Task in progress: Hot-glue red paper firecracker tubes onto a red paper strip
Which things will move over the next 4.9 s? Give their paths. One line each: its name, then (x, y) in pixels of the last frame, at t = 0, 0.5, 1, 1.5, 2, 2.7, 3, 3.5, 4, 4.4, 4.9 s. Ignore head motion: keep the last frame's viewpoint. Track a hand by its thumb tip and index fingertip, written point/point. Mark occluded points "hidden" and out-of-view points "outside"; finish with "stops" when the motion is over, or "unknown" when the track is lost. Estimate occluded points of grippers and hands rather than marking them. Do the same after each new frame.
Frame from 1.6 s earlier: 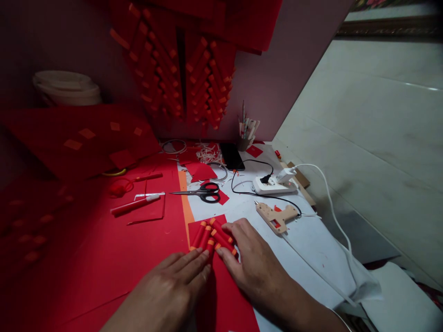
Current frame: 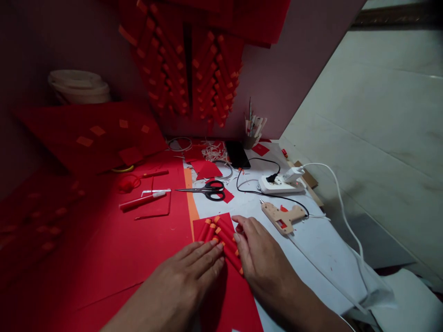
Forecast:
red paper strip with firecracker tubes: (227, 265) (227, 265) (227, 265) (227, 265) (224, 270) (230, 252) (221, 246) (202, 227) stops
left hand: (198, 285)/(230, 265) (199, 285)/(229, 266) (187, 228)/(191, 226) (185, 224)/(191, 222) (196, 219)/(198, 222) (210, 206)/(205, 214) (198, 193)/(198, 208) (203, 204)/(198, 207) (203, 206)/(200, 208) (201, 207)/(200, 209) (205, 209)/(202, 210)
right hand: (240, 237)/(231, 219) (242, 238)/(228, 222) (247, 236)/(234, 218) (244, 232)/(235, 215) (244, 230)/(233, 214) (241, 216)/(231, 220) (236, 203)/(228, 212) (208, 207)/(208, 200) (205, 210)/(206, 201) (204, 209)/(206, 201) (225, 201)/(219, 193)

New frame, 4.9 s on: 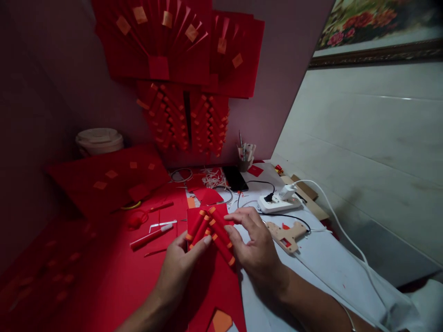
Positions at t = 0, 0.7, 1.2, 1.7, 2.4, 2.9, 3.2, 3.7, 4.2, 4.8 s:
left hand: (214, 236)/(211, 238) (223, 243)/(216, 243) (216, 237)/(211, 241) (218, 240)/(212, 243) (217, 239)/(212, 245) (214, 237)/(210, 242) (212, 235)/(208, 240) (211, 235)/(207, 242) (217, 241)/(213, 243) (217, 240)/(214, 243)
right hand: (231, 226)/(225, 219) (234, 229)/(224, 232) (231, 236)/(222, 237) (225, 240)/(221, 244) (261, 210)/(255, 214) (286, 199)/(283, 203) (289, 194)/(289, 195) (299, 189)/(299, 188) (235, 213)/(230, 211) (286, 189)/(280, 203)

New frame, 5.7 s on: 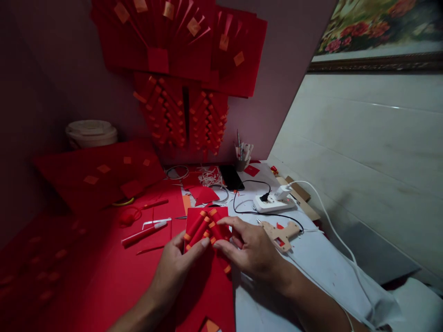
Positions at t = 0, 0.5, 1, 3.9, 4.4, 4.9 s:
left hand: (211, 238)/(208, 237) (205, 233)/(205, 237) (204, 231)/(204, 233) (213, 240)/(208, 245) (202, 232)/(202, 244) (208, 237)/(209, 240)
right hand: (218, 242)/(217, 230) (284, 197)/(280, 198) (255, 199)/(253, 185) (213, 246)/(222, 212) (213, 249)/(221, 211) (214, 244)/(221, 212)

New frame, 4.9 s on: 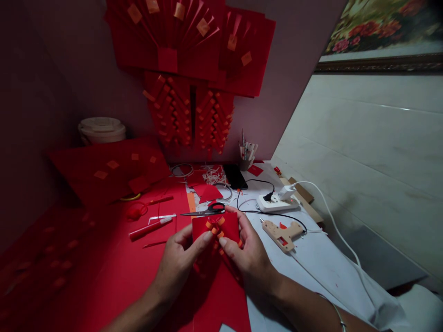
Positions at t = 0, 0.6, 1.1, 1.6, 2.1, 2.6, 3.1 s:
red paper strip with firecracker tubes: (218, 263) (219, 270) (219, 273) (224, 271) (216, 239) stops
left hand: (213, 232)/(213, 236) (208, 228)/(207, 239) (211, 229)/(208, 244) (196, 219)/(194, 231) (231, 283)/(208, 303) (208, 275)/(203, 271) (218, 274)/(224, 276)
right hand: (219, 239)/(225, 209) (220, 240)/(223, 212) (223, 234)/(222, 215) (225, 228)/(223, 218) (203, 299)/(190, 262) (197, 304)/(179, 274) (197, 306)/(180, 276)

